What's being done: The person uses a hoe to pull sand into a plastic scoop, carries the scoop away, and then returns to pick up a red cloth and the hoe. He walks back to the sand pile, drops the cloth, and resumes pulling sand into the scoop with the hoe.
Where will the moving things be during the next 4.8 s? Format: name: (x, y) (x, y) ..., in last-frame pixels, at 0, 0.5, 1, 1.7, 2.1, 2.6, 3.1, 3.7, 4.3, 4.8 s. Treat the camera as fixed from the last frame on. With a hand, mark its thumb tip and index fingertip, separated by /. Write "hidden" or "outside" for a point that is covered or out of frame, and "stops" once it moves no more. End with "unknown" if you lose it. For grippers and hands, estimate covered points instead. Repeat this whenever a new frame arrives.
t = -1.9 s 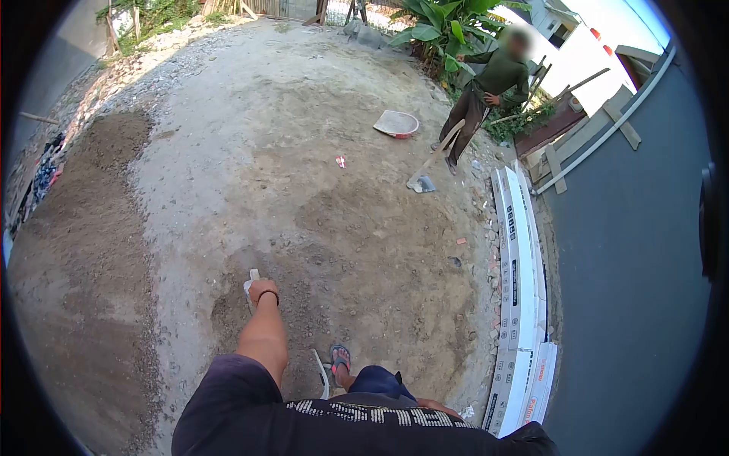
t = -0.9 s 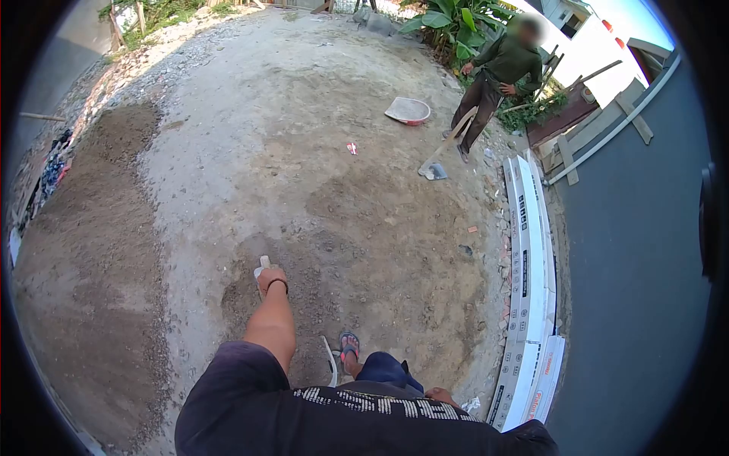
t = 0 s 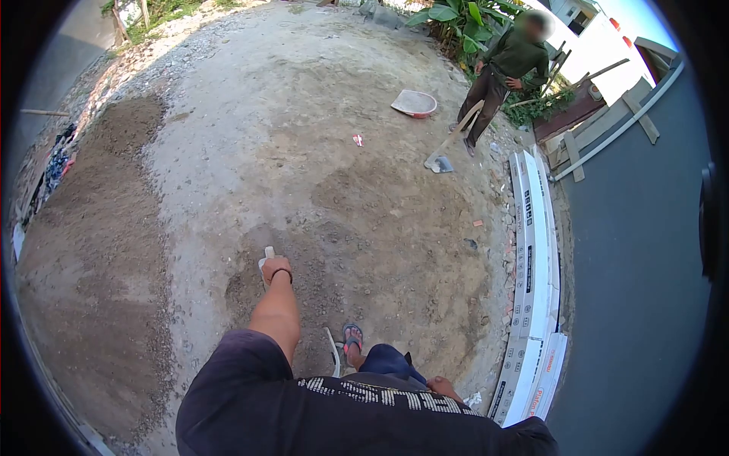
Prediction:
wooden-handled hoe: (270, 256) (271, 255) (270, 256) (271, 255) (270, 254) (272, 254) (278, 255) (273, 262) (279, 274) (300, 343)
left hand: (280, 259)/(275, 264) (281, 258)/(275, 265) (280, 258)/(275, 265) (280, 258)/(274, 265) (280, 258)/(274, 264) (280, 259)/(274, 264) (280, 263)/(274, 266) (280, 276)/(275, 278) (290, 285)/(289, 286) (310, 390)/(308, 384)
right hand: (428, 382)/(426, 385) (425, 385)/(421, 387) (423, 384)/(424, 383) (423, 383)/(422, 384) (425, 384)/(420, 383) (423, 385)/(424, 384) (433, 377)/(429, 376) (437, 347)/(435, 347) (448, 367)/(445, 365) (373, 326)/(373, 327)

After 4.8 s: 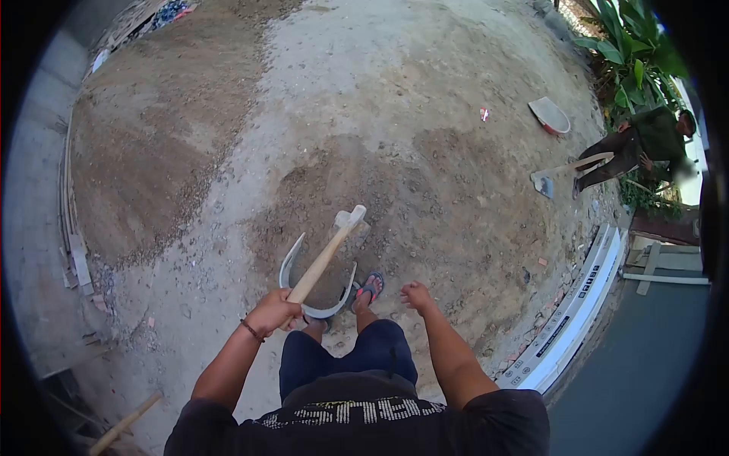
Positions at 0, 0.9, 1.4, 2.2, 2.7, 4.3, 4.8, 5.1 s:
wooden-handled hoe: (325, 260) (301, 296) (355, 178) (321, 234) (313, 289) hidden (368, 213) (365, 219)
left hand: (301, 313)/(303, 306) (256, 367)/(253, 364) (356, 233)/(349, 235) (323, 289)/(316, 293) (287, 376)/(280, 373) unknown
right hand: (401, 289)/(401, 290) (304, 280)/(309, 279) (353, 196)/(369, 183) (322, 250)/(334, 239) (302, 302)/(308, 300) unknown

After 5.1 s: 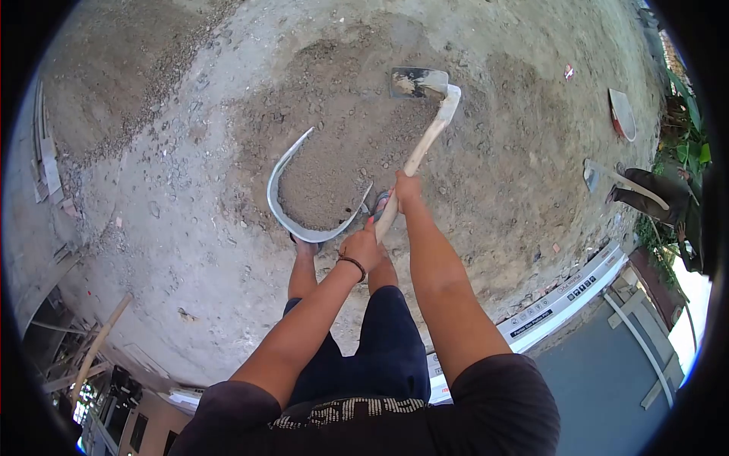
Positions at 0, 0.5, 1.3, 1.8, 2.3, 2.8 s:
wooden-handled hoe: (420, 150) (368, 184) (351, 211) (383, 163) (348, 198) (300, 259)
left hand: (374, 248)/(367, 233) (309, 276)/(307, 262) (285, 316)/(280, 306) (334, 254)/(331, 247) (300, 294)/(300, 278) (231, 357)/(229, 352)
right hand: (397, 171)/(403, 176) (345, 202)/(344, 210) (333, 217)/(338, 219) (374, 166)/(380, 170) (338, 203)/(344, 208) (293, 256)/(296, 257)

